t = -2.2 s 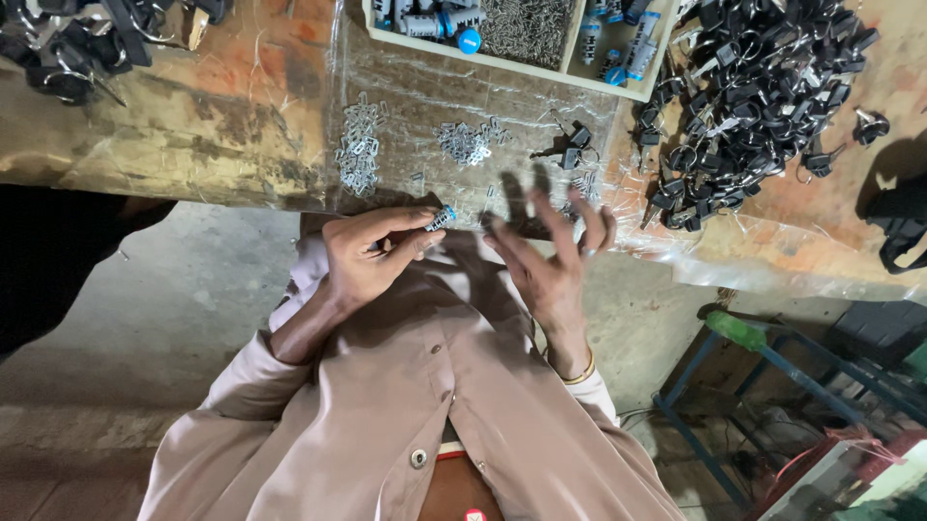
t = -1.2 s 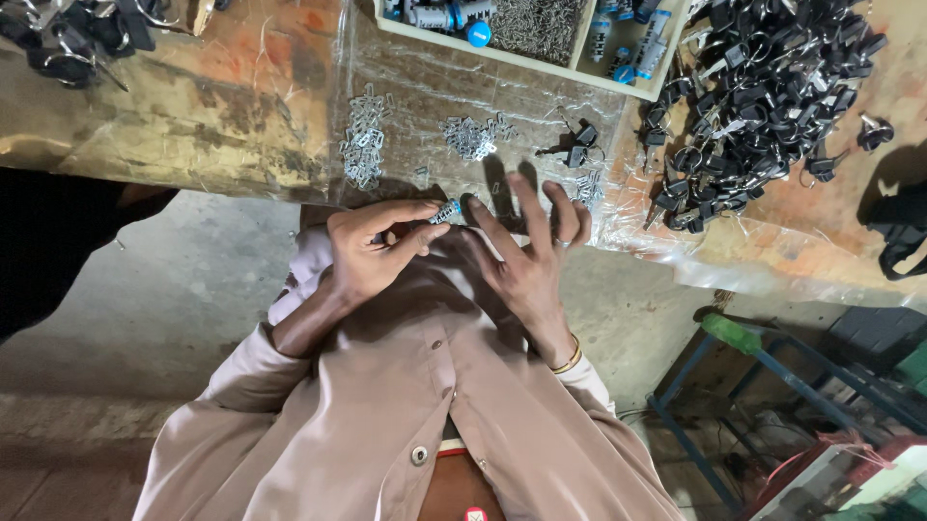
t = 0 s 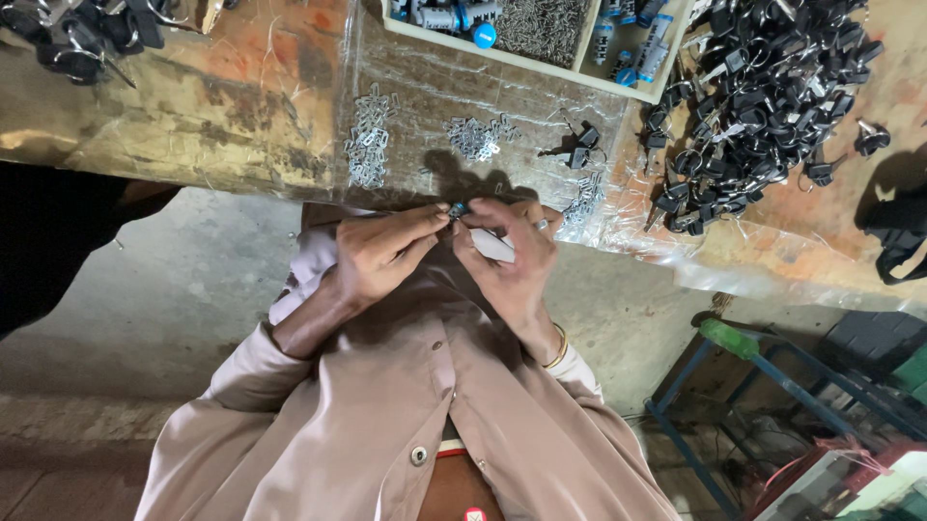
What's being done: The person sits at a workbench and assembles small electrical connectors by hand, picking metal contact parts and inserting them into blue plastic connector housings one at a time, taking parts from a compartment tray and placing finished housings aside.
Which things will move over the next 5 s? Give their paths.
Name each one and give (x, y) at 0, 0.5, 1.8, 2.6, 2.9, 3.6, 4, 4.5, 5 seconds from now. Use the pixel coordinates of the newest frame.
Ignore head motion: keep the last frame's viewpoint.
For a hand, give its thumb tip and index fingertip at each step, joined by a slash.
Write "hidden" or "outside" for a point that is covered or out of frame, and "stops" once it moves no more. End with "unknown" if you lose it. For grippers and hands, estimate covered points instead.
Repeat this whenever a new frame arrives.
grey slotted cylinder housing with blue cap: (455, 211) (451, 212) (455, 219) (459, 217) (461, 215) (434, 209) (451, 209) (462, 223) (462, 230)
black-headed keys on a ring: (579, 146) (579, 146) (579, 146) (579, 146) (579, 146) (579, 146) (579, 146) (579, 146) (589, 186)
left hand: (436, 232)/(439, 214) (441, 229)/(437, 207) (448, 235)/(440, 213) (441, 231)/(443, 210) (436, 234)/(444, 215) (427, 223)/(416, 204) (440, 224)/(434, 204) (443, 236)/(448, 224) (447, 231)/(459, 219)
right hand: (459, 233)/(474, 213) (482, 242)/(481, 233) (508, 242)/(546, 209) (465, 233)/(480, 209) (458, 237)/(476, 212) (463, 225)/(467, 221) (467, 225)/(498, 201) (456, 240)/(474, 213) (562, 195)/(589, 181)

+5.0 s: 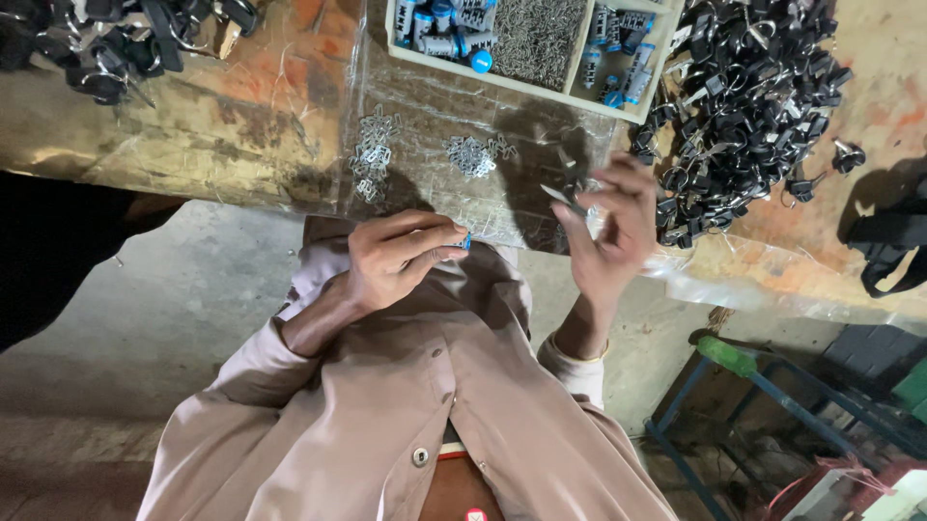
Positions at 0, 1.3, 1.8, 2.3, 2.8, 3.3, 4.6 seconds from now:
black-headed keys on a ring: hidden hidden hidden (689, 178) (581, 145) stops
left hand: (445, 243)/(456, 231) (468, 240)/(462, 227) (472, 247)/(476, 229) (535, 94)/(564, 88) (604, 63)/(613, 58) (539, 31)/(527, 3) (516, 48)/(514, 12)
right hand: (555, 209)/(580, 195) outside (649, 173)/(661, 157) (679, 159)/(682, 160) (579, 157)/(598, 141) (562, 102)/(574, 88) (549, 23)/(543, 11)

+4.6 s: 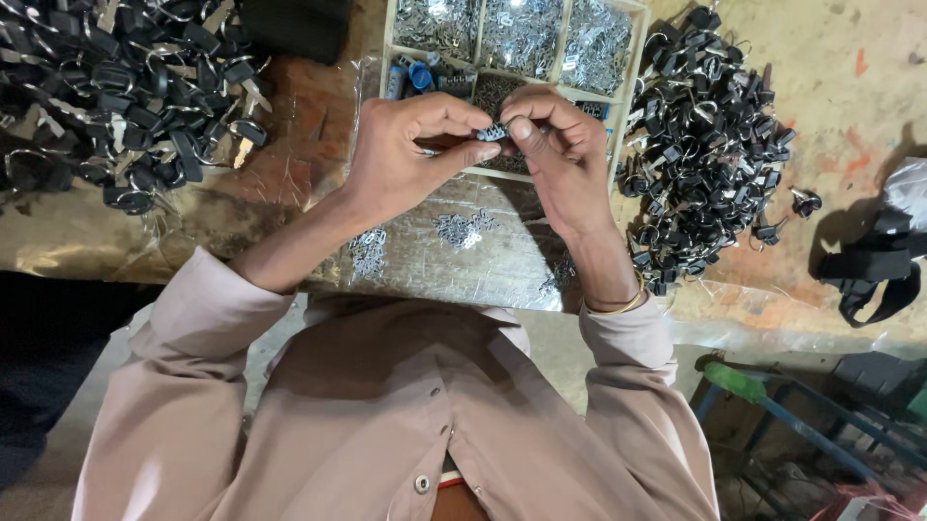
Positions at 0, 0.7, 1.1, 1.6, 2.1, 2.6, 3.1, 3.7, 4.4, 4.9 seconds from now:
right hand: (516, 126)/(509, 118) (504, 135)/(502, 121) (500, 136)/(497, 122) (517, 131)/(517, 109) (521, 117)/(531, 110) (502, 135)/(496, 117) (519, 128)/(523, 119) (507, 124)/(514, 121) (520, 131)/(520, 115) (525, 125)/(532, 117)

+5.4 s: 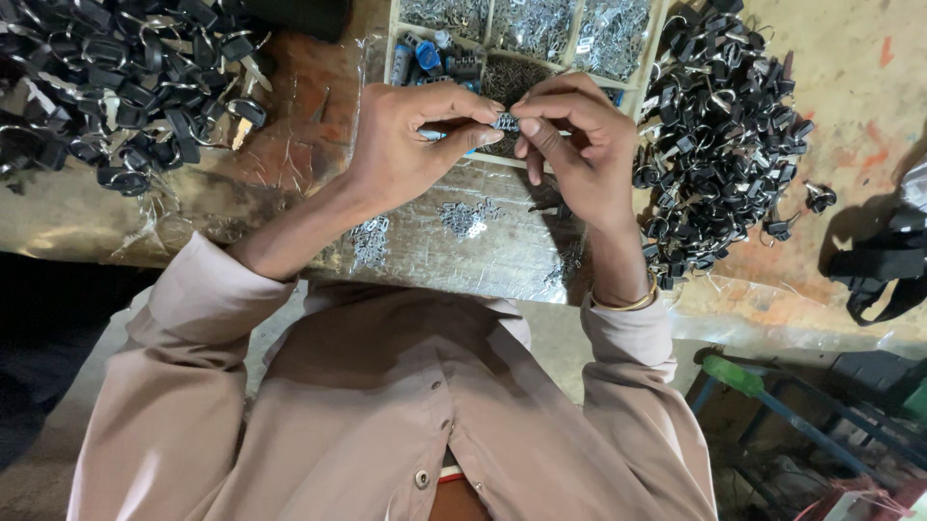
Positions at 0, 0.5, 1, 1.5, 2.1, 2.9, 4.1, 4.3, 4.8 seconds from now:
grey slotted cylinder housing with blue cap: (505, 123) (506, 121) (507, 118) (505, 122) (509, 120) (455, 171) (442, 283) (443, 283) (471, 313)
left hand: (493, 130)/(493, 111) (492, 131)/(492, 112) (491, 129)/(491, 110) (493, 133)/(493, 115) (493, 134)/(493, 115) (438, 183)/(426, 164) (430, 295)/(426, 278) (429, 297)/(427, 283) (458, 324)/(456, 308)
right hand: (526, 121)/(519, 110) (529, 121)/(520, 111) (528, 120)/(524, 106) (525, 123)/(521, 109) (541, 134)/(548, 115) (491, 261)/(504, 233) (459, 292)/(466, 278) (451, 294)/(460, 281) (479, 326)/(484, 315)

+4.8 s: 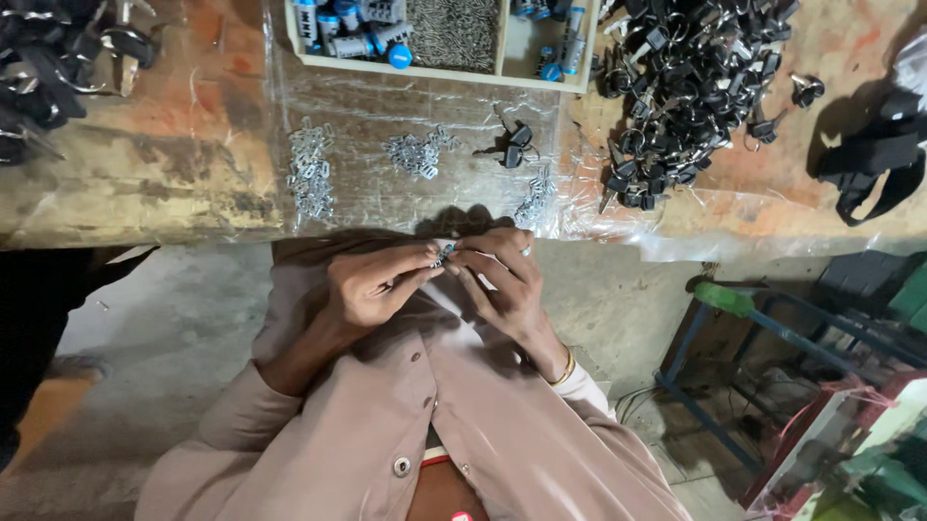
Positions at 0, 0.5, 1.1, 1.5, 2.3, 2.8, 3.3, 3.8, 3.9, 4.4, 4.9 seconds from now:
grey slotted cylinder housing with blue cap: (443, 255) (408, 231) (404, 224) (411, 223) (413, 225) (423, 227) (429, 243) (403, 227) (403, 226) (403, 221) (388, 222)
left hand: (431, 268)/(426, 251) (398, 248)/(389, 229) (398, 239)/(386, 221) (399, 241)/(395, 226) (404, 241)/(399, 221) (403, 246)/(407, 231) (415, 256)/(411, 243) (391, 242)/(385, 224) (393, 241)/(385, 224) (395, 239)/(388, 218) (377, 242)/(372, 224)
right hand: (454, 268)/(456, 254) (487, 247)/(507, 224) (445, 246)/(443, 231) (418, 238)/(433, 222) (437, 244)/(433, 230) (429, 244)/(441, 218) (497, 240)/(511, 223) (473, 247)/(479, 231) (471, 253)/(472, 244) (424, 236)/(425, 220) (398, 234)/(401, 215)

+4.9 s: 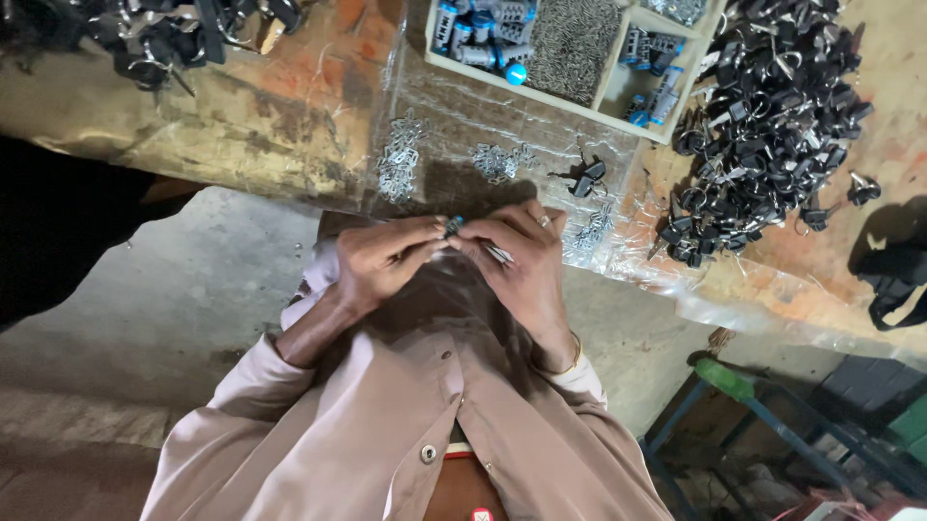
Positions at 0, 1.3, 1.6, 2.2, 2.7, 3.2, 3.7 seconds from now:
grey slotted cylinder housing with blue cap: (452, 226) (472, 231) (472, 231) (462, 226) (462, 225) (464, 224) (474, 261)
left hand: (434, 242)/(435, 224) (456, 245)/(457, 226) (454, 245)/(457, 231) (453, 240)/(448, 221) (452, 240)/(447, 221) (448, 239)/(449, 220) (462, 260)/(473, 247)
right hand: (459, 239)/(469, 222) (476, 247)/(496, 228) (473, 250)/(486, 234) (490, 256)/(499, 242) (488, 257)/(500, 244) (468, 241)/(477, 229) (497, 245)/(518, 220)

